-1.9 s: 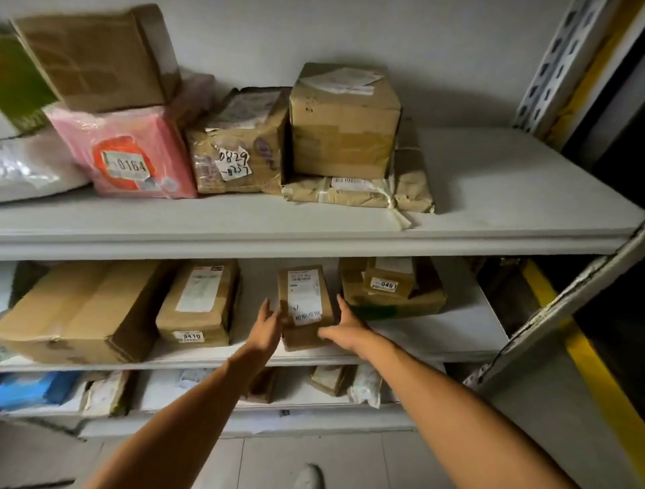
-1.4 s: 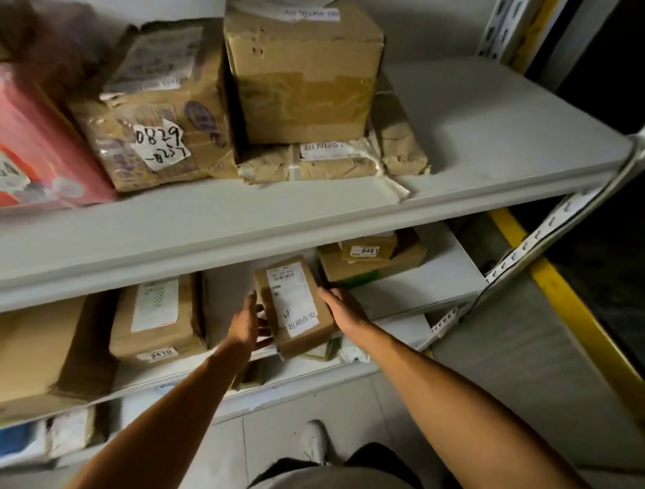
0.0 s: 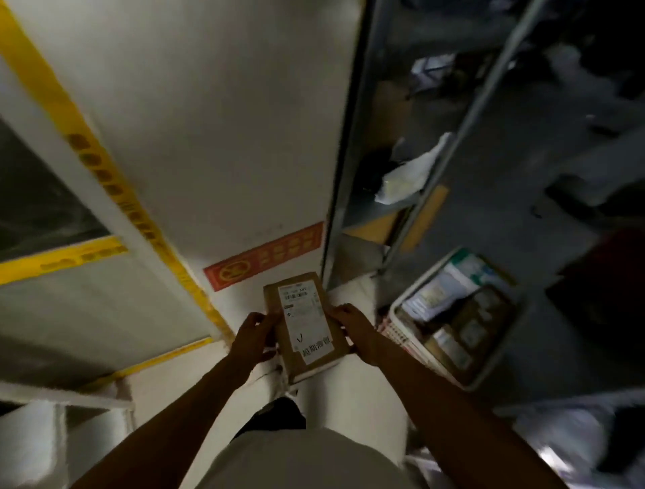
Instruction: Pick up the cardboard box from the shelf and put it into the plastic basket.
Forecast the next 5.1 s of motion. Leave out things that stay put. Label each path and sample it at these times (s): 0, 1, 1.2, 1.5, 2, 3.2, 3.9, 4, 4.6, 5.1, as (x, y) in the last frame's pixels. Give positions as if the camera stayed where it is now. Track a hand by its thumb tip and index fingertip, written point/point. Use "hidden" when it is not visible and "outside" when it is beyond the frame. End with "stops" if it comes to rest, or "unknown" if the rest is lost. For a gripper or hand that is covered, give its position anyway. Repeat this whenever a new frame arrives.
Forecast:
small flat cardboard box with check-marked white label: (305, 326) (408, 300) (420, 301) (419, 311) (417, 317) (406, 329) (415, 321) stops
left hand: (279, 311)/(274, 325) (418, 278)/(411, 284) (442, 276)/(432, 284) (441, 288)/(439, 293) (429, 300)/(432, 303) (418, 313)/(431, 318) (425, 302)/(437, 307) (431, 293)/(444, 298) (476, 242)/(477, 239) (419, 238)/(418, 234)
right hand: (325, 307)/(327, 314) (420, 304)/(426, 317) (427, 302)/(455, 317) (426, 309)/(440, 321) (420, 313)/(433, 331) (418, 326)/(420, 342) (430, 318)/(429, 325) (439, 311)/(441, 318) (491, 265)/(492, 257) (441, 248)/(434, 237)

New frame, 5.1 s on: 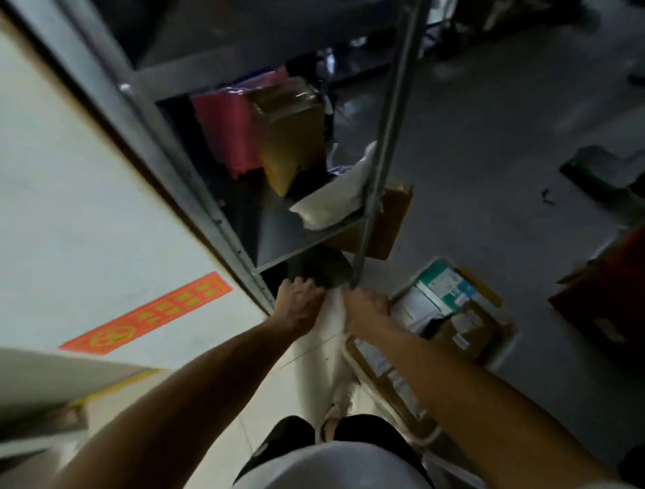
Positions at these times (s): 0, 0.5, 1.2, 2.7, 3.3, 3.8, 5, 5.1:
left hand: (313, 303)/(317, 295) outside/(11, 444) outside outside outside outside outside outside
right hand: (349, 311)/(347, 292) (113, 406)/(96, 384) outside outside outside outside outside outside

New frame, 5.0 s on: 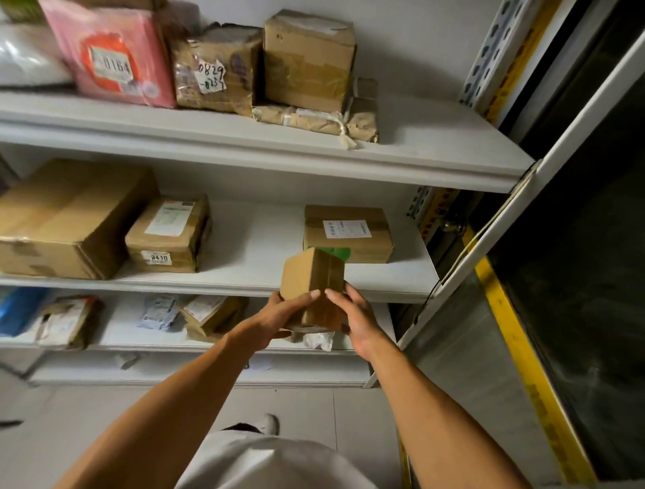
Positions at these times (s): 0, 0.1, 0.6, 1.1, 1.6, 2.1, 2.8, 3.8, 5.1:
small cardboard box labelled 0461: (312, 287) (302, 284) (277, 280) (234, 250) (234, 253) (234, 253) (234, 253) (234, 253) hidden
wide cardboard box with green tape: (348, 234) (348, 234) (348, 234) (348, 234) (348, 234) (348, 234) (345, 236) (361, 337) outside
left hand: (317, 293)/(298, 295) (311, 288)/(296, 290) (245, 279)/(267, 293) (239, 270)/(234, 279) (288, 260)/(288, 257) (305, 225)/(303, 216) (317, 216)/(315, 220) (352, 300)/(343, 317) unknown
right hand: (324, 289)/(327, 279) (317, 286)/(317, 273) (264, 275)/(287, 273) (235, 305)/(244, 283) (313, 283)/(319, 269) (322, 261)/(341, 258) (335, 256)/(343, 255) (383, 342)/(395, 353) unknown

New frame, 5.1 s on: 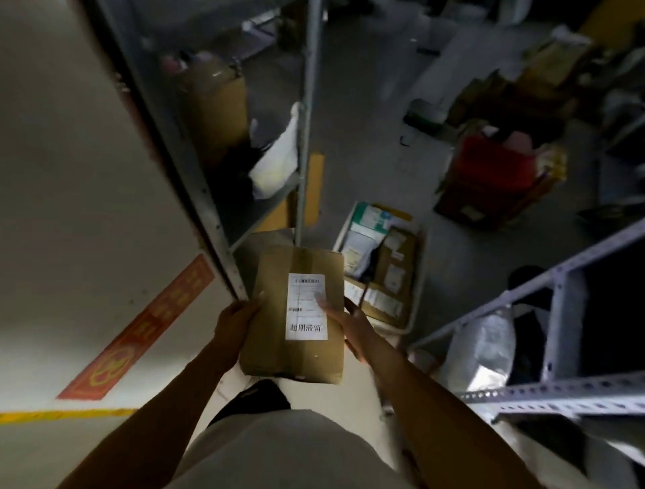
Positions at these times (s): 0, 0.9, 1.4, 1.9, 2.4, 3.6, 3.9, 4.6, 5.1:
wide cardboard box with green tape: (296, 314) (375, 237) (420, 223) (416, 231) (408, 230) (411, 235) (411, 235) hidden hidden
left hand: (268, 296)/(267, 310) (363, 218)/(357, 220) (399, 220)/(394, 216) (407, 229)/(397, 228) (388, 246)/(389, 246) (429, 224)/(432, 226) (430, 250)/(439, 253) outside unknown
right hand: (316, 305)/(323, 297) (392, 241)/(398, 247) (433, 225)/(436, 245) (424, 246)/(421, 260) (407, 247)/(406, 252) (439, 243)/(441, 245) (439, 277)/(445, 284) outside unknown

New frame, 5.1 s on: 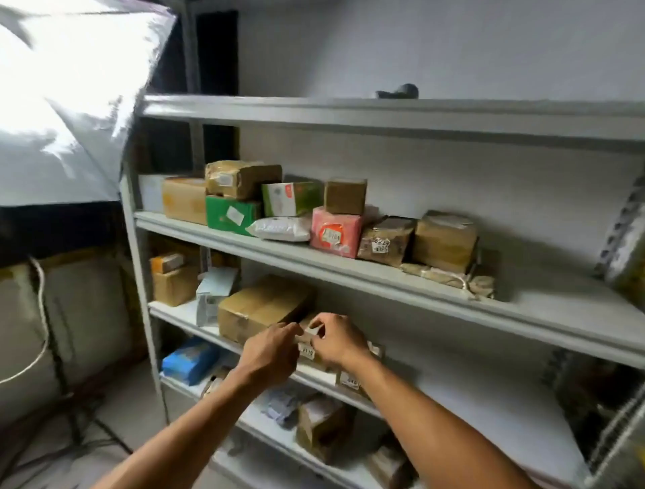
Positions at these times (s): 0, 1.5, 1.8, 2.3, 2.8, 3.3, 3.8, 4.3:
tall cardboard box with slanted shipping label: (444, 242) (454, 227) (473, 211) (465, 221) (462, 228) (424, 248) (273, 326) outside
left hand: (299, 337)/(306, 329) (444, 225)/(424, 220) (452, 242)/(436, 217) (437, 232)/(423, 225) (429, 246)/(420, 232) (392, 265)/(377, 251) (247, 347)/(219, 334) outside
right hand: (312, 336)/(308, 327) (471, 230)/(464, 236) (476, 230)/(488, 236) (477, 232)/(490, 221) (472, 231)/(465, 223) (432, 240)/(419, 240) (292, 302)/(277, 305) outside

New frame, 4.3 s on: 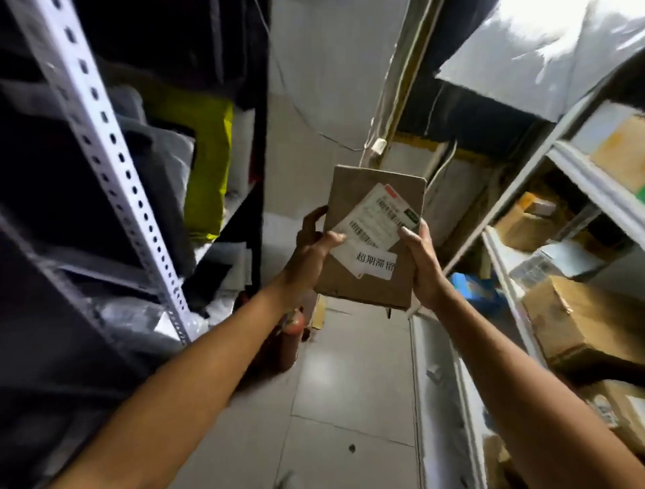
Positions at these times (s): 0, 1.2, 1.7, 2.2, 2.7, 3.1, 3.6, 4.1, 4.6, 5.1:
tall cardboard box with slanted shipping label: (371, 237) (165, 350) (38, 396) outside outside outside outside (13, 415) (5, 423) (6, 420)
left hand: (343, 236)/(333, 210) (131, 354)/(121, 344) outside outside outside outside outside (3, 434)/outside (2, 442)/outside (1, 433)/outside
right hand: (388, 230)/(398, 216) (179, 353)/(182, 325) (51, 396)/(74, 364) outside outside outside/(13, 421) outside (8, 411)/(20, 392) (7, 418)/(11, 397) (10, 414)/(14, 393)

